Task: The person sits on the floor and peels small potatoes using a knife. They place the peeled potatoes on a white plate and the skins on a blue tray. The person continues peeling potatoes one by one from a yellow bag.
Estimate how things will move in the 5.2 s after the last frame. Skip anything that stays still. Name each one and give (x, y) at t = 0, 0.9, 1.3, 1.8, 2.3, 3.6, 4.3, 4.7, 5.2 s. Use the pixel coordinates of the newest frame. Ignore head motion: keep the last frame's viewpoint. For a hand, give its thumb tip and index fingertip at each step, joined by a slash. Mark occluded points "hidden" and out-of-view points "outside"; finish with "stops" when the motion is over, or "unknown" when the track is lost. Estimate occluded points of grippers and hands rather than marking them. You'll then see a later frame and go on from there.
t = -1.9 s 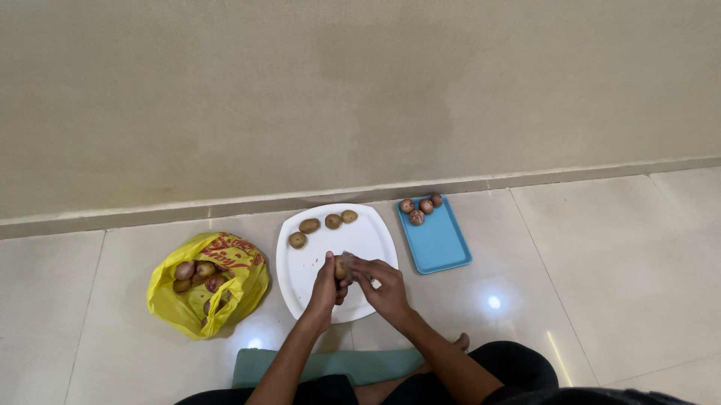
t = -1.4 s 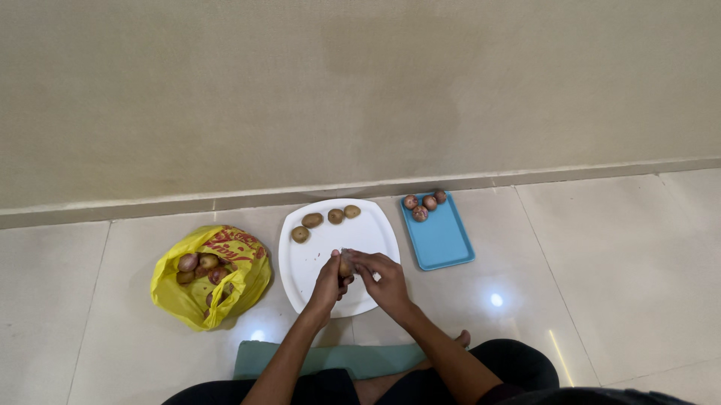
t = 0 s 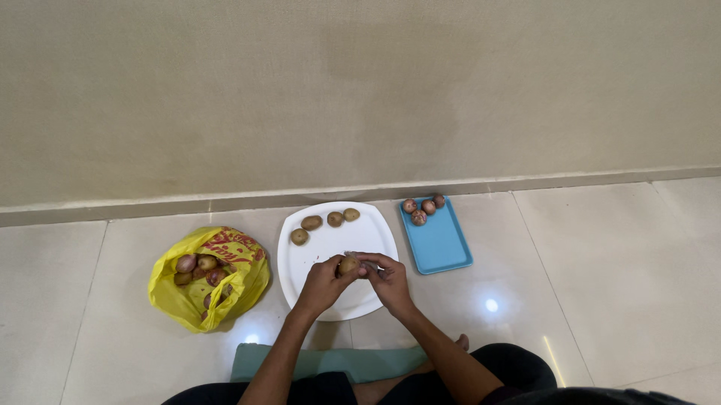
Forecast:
left hand: (361, 269)/(349, 272) (335, 251)/(352, 267) (337, 251)/(347, 264) (333, 248)/(349, 261) (334, 251)/(349, 266) (338, 254)/(351, 263) (339, 252)/(353, 267) (330, 250)/(355, 266) (336, 242)/(351, 257)

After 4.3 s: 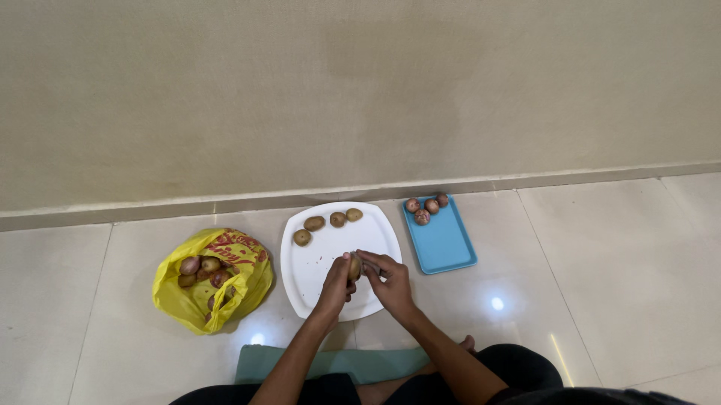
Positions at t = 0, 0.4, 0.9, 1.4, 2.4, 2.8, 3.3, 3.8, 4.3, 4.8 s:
small brown potato: (354, 268) (346, 267) (346, 260) (347, 258) (339, 253) (341, 254) (342, 255) (341, 257) (339, 249) (342, 247)
small grey scrubbing pad: (362, 263) (355, 266) (355, 258) (356, 250) (346, 250) (345, 253) (347, 251) (348, 252) (351, 250) (358, 251)
left hand: (342, 254)/(356, 268) (333, 251)/(358, 268) (339, 244)/(355, 259) (337, 240)/(351, 260) (330, 241)/(343, 256) (332, 240)/(343, 253) (335, 239)/(345, 254) (336, 238)/(345, 259) (349, 258)/(336, 219) (347, 260)/(340, 221)
right hand: (364, 268)/(358, 251) (362, 273)/(355, 258) (362, 268)/(358, 253) (362, 257)/(356, 244) (352, 262)/(345, 245) (352, 263)/(343, 250) (354, 259)/(347, 245) (353, 260)/(346, 245) (360, 254)/(350, 246) (359, 253)/(350, 238)

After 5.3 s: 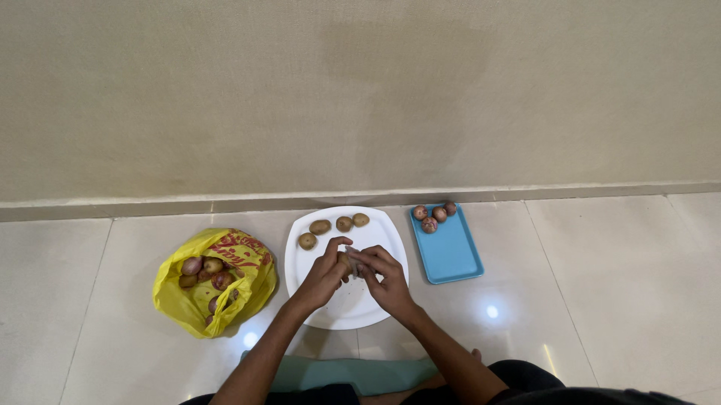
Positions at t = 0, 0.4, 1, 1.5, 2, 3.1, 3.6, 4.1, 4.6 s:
left hand: (344, 264)/(349, 242) (344, 251)/(346, 248) (342, 251)/(346, 256) (337, 244)/(349, 259) (336, 247)/(349, 259) (337, 246)/(350, 254) (341, 248)/(354, 260) (337, 246)/(349, 255) (339, 247)/(349, 264)

